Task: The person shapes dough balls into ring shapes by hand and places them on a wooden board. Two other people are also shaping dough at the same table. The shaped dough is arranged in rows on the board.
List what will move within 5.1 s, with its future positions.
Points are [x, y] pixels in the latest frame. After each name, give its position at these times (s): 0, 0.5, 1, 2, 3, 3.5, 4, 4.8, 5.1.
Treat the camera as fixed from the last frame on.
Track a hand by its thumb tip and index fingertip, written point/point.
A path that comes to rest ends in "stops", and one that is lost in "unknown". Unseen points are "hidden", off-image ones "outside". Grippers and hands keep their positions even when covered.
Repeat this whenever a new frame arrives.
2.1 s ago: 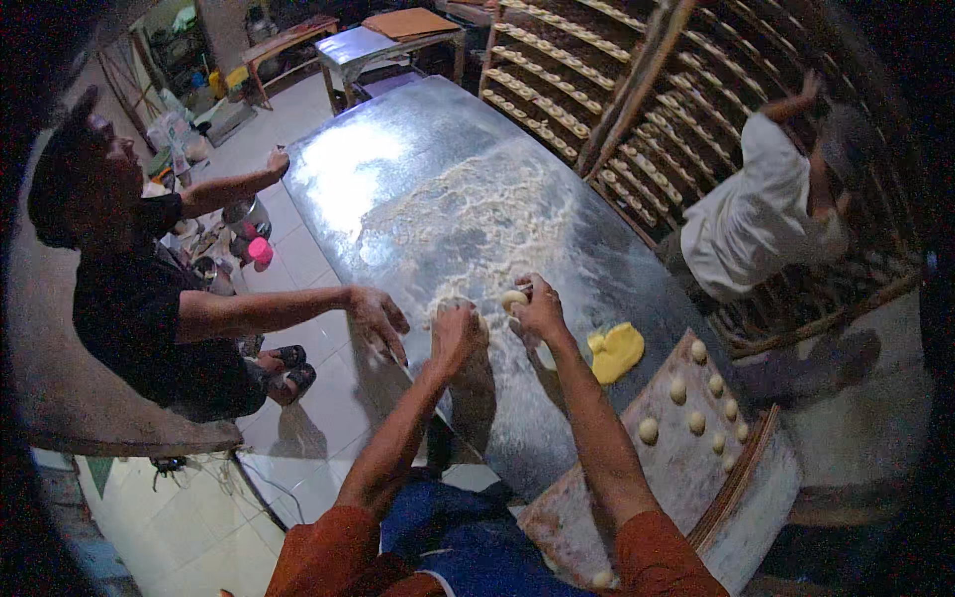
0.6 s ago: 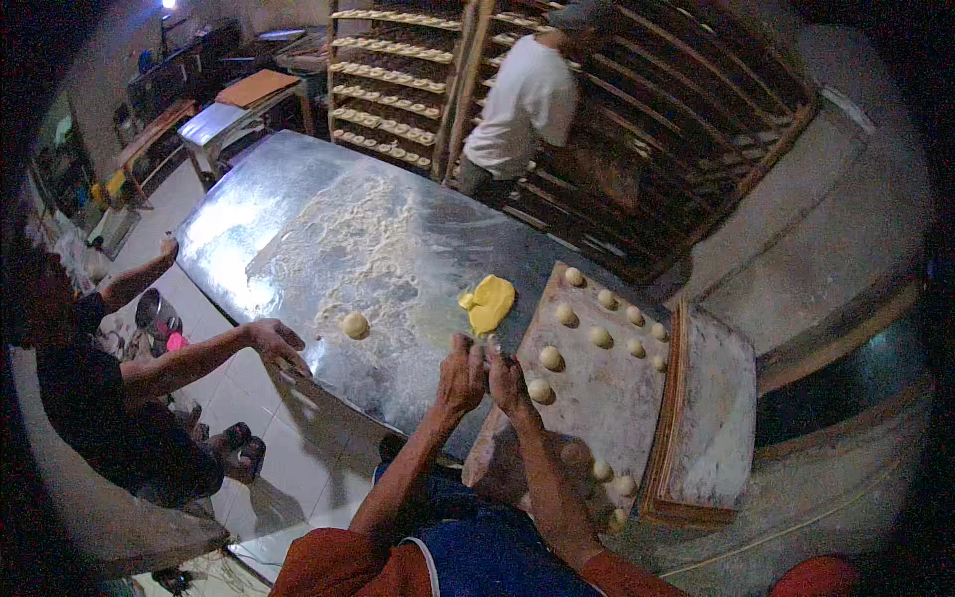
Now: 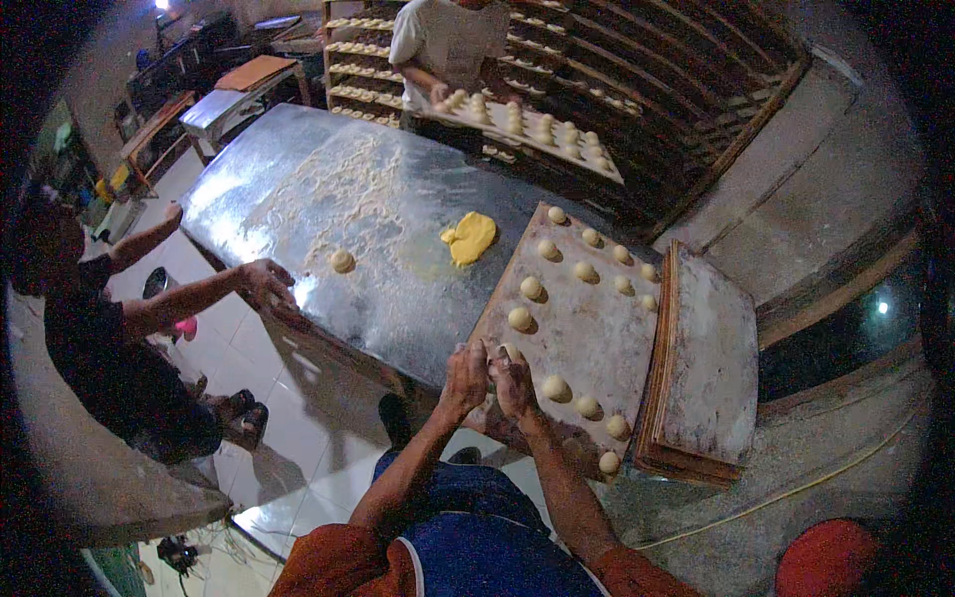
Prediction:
dough piece: [489, 366] [494, 410] [485, 426] [471, 397] stops
dough piece: [555, 388] [555, 388] [555, 388] [552, 394] [370, 247] [380, 254] [441, 291] [495, 389] [500, 416]
dough ball: [507, 358] [507, 358] [507, 358] [504, 349] [352, 273] stops
left hand: [477, 352]/[476, 351] [498, 405]/[482, 395] [473, 402]/[472, 393] [512, 366]/[510, 342] [357, 271]/[349, 259] [380, 260]/[380, 258] [426, 281]/[421, 273] [496, 376]/[488, 367] [498, 396]/[493, 398]
right hand: [502, 351]/[491, 365] [509, 391]/[499, 411] [484, 420]/[484, 428] [544, 396]/[565, 389] [377, 249]/[386, 236] [389, 269]/[394, 249] [462, 289]/[457, 293] [483, 388]/[498, 375] [503, 413]/[503, 403]

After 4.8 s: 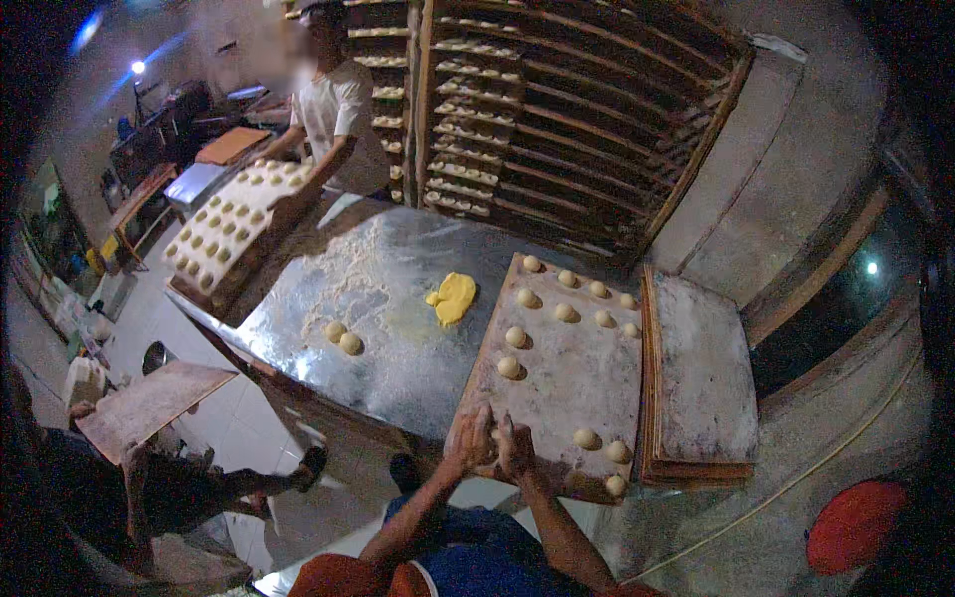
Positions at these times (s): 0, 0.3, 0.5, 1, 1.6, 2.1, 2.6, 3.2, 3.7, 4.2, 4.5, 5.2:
dough piece: [494, 434] [503, 459] [503, 467] [513, 484] [527, 456] stops
dough piece: [575, 480] [575, 480] [575, 480] [575, 480] [575, 479] [574, 487] [363, 278] [349, 320] [362, 344] [401, 357] [441, 396] [485, 449]
left hand: [493, 422]/[485, 415] [498, 441]/[493, 443] [492, 449]/[492, 452] [512, 474]/[510, 467] [511, 445]/[514, 428] [476, 435]/[474, 418] [347, 384]/[341, 379] [346, 319]/[353, 322] [361, 347]/[361, 339] [387, 346]/[387, 343] [425, 382]/[432, 391] [476, 431]/[475, 428]
right hand: [483, 435]/[496, 422] [505, 456]/[505, 447] [499, 471]/[499, 458] [519, 477]/[515, 477] [570, 481]/[588, 458] [567, 488]/[582, 471] [368, 287]/[372, 276] [365, 327]/[367, 317] [369, 359]/[370, 339] [418, 346]/[408, 362] [453, 383]/[444, 391] [479, 461]/[488, 433]

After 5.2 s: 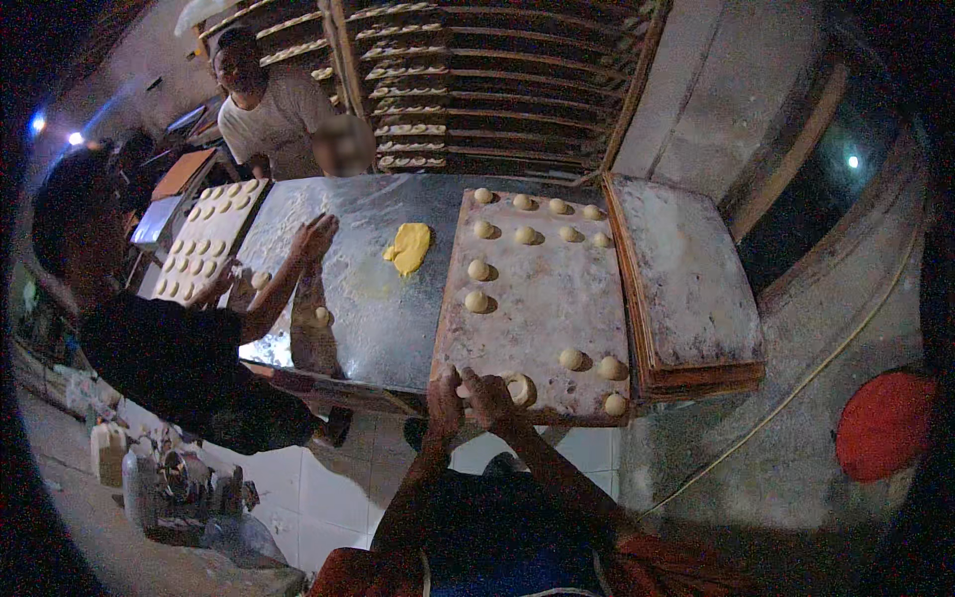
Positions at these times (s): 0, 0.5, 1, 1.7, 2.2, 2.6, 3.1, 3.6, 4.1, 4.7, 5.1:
dough piece: [464, 390] [471, 387] [463, 340] stops
dough piece: [571, 358] [571, 358] [569, 363] [384, 280] [306, 270] [303, 295] [319, 298] [320, 302] [377, 344] [442, 377] [476, 385]
left hand: [454, 374]/[454, 371] [462, 376]/[454, 364] [454, 336]/[448, 328] [375, 343]/[369, 338] [315, 341]/[311, 339] [300, 297]/[305, 299] [309, 305]/[310, 294] [315, 301]/[311, 301] [360, 329]/[364, 341] [416, 362]/[431, 366] [461, 368]/[466, 368]
right hand: [464, 404]/[466, 373] [468, 394]/[474, 371] [554, 357]/[567, 340] [401, 293]/[403, 281] [313, 271]/[318, 259] [319, 306]/[323, 297] [307, 297]/[312, 278] [319, 307]/[320, 286] [370, 341]/[376, 342] [441, 383]/[436, 365] [479, 384]/[486, 378]

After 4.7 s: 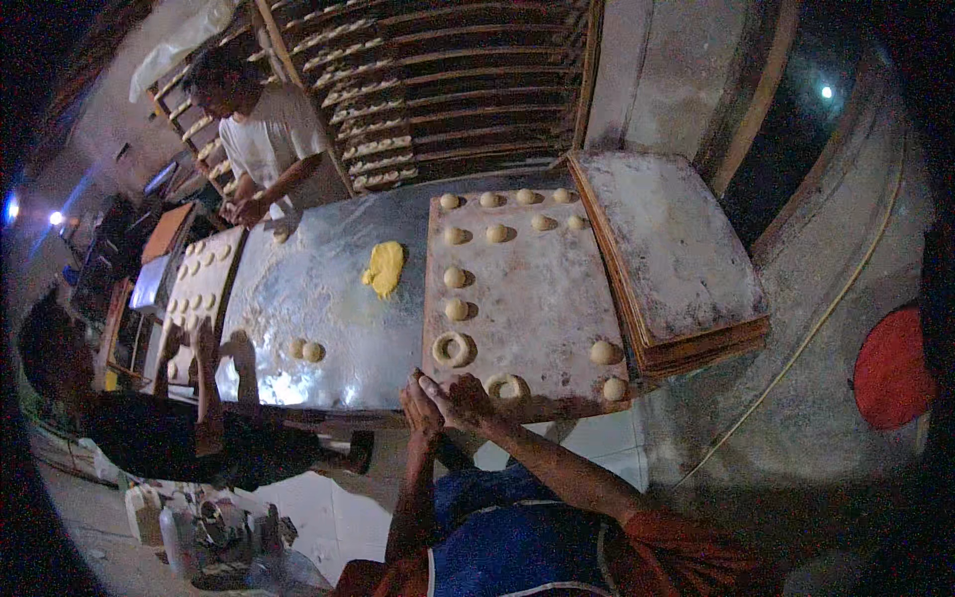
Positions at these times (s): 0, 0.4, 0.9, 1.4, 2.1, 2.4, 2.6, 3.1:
dough piece: [433, 391] [470, 393] [486, 365] [495, 340] stops
dough piece: [603, 352] [603, 352] [603, 352] [602, 349] [364, 313] [278, 321] [280, 320] [294, 340]
left hand: [407, 379]/[423, 381] [452, 378]/[458, 377] [473, 348]/[470, 346] [485, 330]/[483, 319] [312, 379]/[310, 378] [293, 398]/[290, 396] [285, 384]/[283, 383] [295, 346]/[298, 342]
right hand: [432, 398]/[424, 380] [473, 390]/[480, 383] [493, 359]/[499, 360] [586, 362]/[605, 338] [379, 322]/[376, 309] [285, 318]/[285, 304] [288, 319]/[289, 310] [307, 343]/[305, 328]

